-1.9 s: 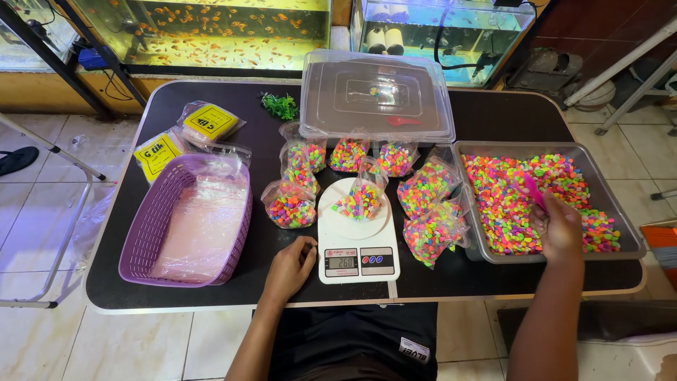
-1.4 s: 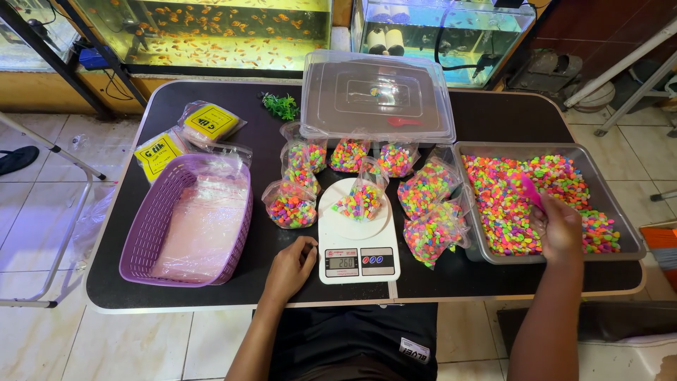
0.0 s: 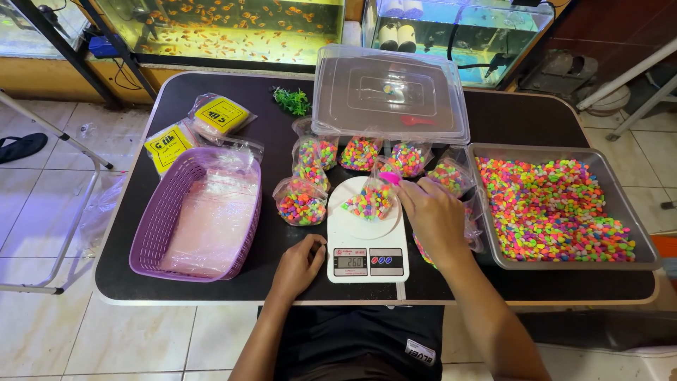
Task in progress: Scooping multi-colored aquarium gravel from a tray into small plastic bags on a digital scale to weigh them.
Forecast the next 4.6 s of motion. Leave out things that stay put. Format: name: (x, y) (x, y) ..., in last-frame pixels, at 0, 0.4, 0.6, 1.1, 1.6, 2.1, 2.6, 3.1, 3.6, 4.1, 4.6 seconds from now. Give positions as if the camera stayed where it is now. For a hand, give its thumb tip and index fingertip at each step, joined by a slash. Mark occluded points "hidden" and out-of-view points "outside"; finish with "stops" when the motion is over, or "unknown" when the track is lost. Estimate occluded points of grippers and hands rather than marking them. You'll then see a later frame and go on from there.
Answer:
pink plastic scoop: (396, 180) (412, 182) (465, 186) (524, 203) (521, 210) (520, 211) (516, 206) (510, 205) stops
right hand: (398, 187)/(400, 188) (418, 195)/(420, 190) (468, 194)/(473, 190) (527, 201)/(535, 208) (527, 208)/(529, 214) (526, 205)/(530, 214) (527, 195)/(521, 209) (515, 200)/(508, 215) (510, 206)/(508, 208) (513, 205)/(513, 205) (509, 205)/(510, 203)

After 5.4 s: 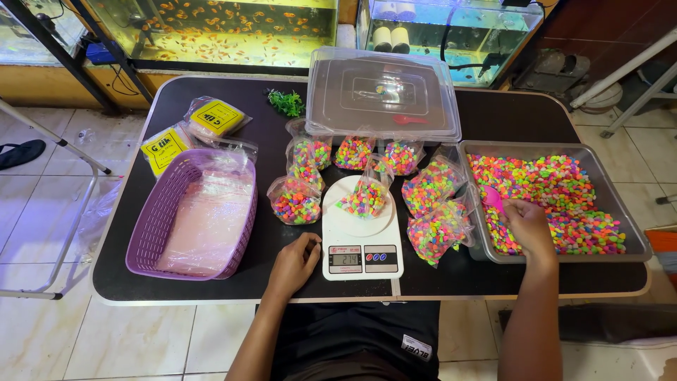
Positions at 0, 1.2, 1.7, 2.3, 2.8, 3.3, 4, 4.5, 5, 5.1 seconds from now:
pink plastic scoop: (497, 201) (499, 190) (407, 187) (406, 182) (543, 201) (535, 194) (528, 195) stops
right hand: (507, 207)/(504, 203) (508, 194)/(500, 199) (422, 191)/(415, 194) (413, 194)/(415, 188) (542, 198)/(554, 203) (543, 181)/(543, 194) (545, 184)/(535, 197) (541, 187)/(540, 190) (531, 187)/(531, 192) (528, 187)/(527, 196)

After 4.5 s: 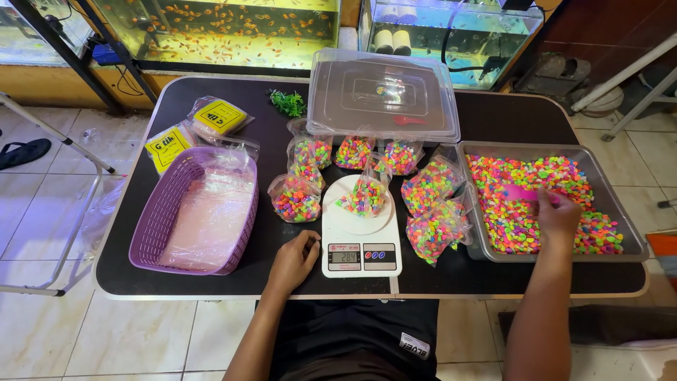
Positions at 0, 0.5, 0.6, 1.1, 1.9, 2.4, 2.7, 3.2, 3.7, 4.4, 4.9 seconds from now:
pink plastic scoop: (525, 195) (523, 193) (521, 193) (515, 193) (506, 189) (506, 192) (503, 195) (503, 198) (501, 199) (517, 188) (528, 183)
right hand: (539, 188)/(539, 192) (529, 188)/(529, 193) (526, 188)/(525, 197) (519, 190)/(518, 201) (511, 188)/(503, 195) (513, 191)/(514, 190) (512, 196)/(512, 193) (513, 197)/(527, 216) (511, 201)/(509, 195) (529, 189)/(524, 199) (539, 185)/(533, 195)

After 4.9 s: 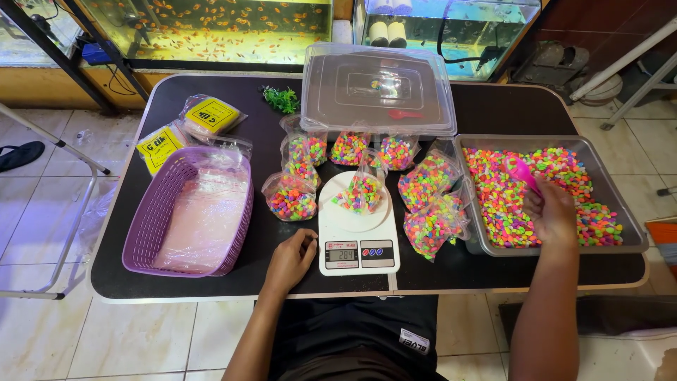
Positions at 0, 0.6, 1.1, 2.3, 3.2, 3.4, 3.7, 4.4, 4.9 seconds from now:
pink plastic scoop: (526, 176) (535, 171) (493, 174) (397, 175) (521, 180) (519, 176) (512, 176) (507, 182) (504, 185)
right hand: (536, 177)/(531, 187) (549, 175)/(534, 181) (504, 173)/(502, 190) (402, 185)/(401, 178) (527, 170)/(525, 186) (528, 166)/(524, 184) (520, 171)/(520, 179) (524, 178)/(514, 191) (517, 180)/(510, 192)

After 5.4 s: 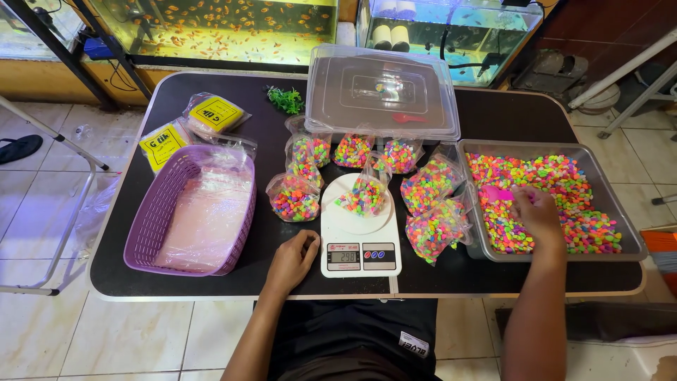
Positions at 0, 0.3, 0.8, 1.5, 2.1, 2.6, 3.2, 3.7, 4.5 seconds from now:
pink plastic scoop: (501, 195) (502, 194) (502, 195) (500, 196) (501, 196) (503, 196) (515, 182) (522, 177) (400, 178)
right hand: (515, 189)/(507, 203) (511, 192)/(506, 191) (513, 197)/(511, 193) (512, 200)/(510, 197) (509, 192)/(506, 198) (511, 192)/(512, 193) (530, 182)/(521, 196) (537, 178)/(531, 197) (401, 180)/(402, 179)

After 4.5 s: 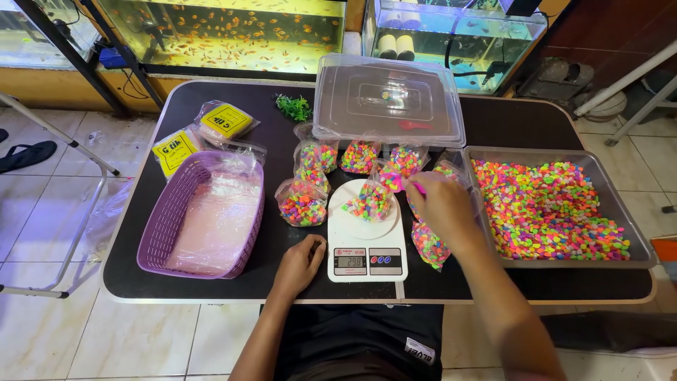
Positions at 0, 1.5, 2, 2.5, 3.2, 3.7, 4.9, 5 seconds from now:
pink plastic scoop: (406, 183) (528, 224) (521, 227) (522, 228) (519, 227) (519, 231) (519, 226) (517, 224)
left hand: (322, 246)/(324, 243) outside unknown
right hand: (407, 185)/(408, 184) (533, 214)/(542, 223) (530, 216)/(536, 227) (532, 218)/(532, 245) (523, 219)/(529, 228) (527, 227)/(527, 234) (527, 221)/(530, 226) (524, 220)/(528, 222)

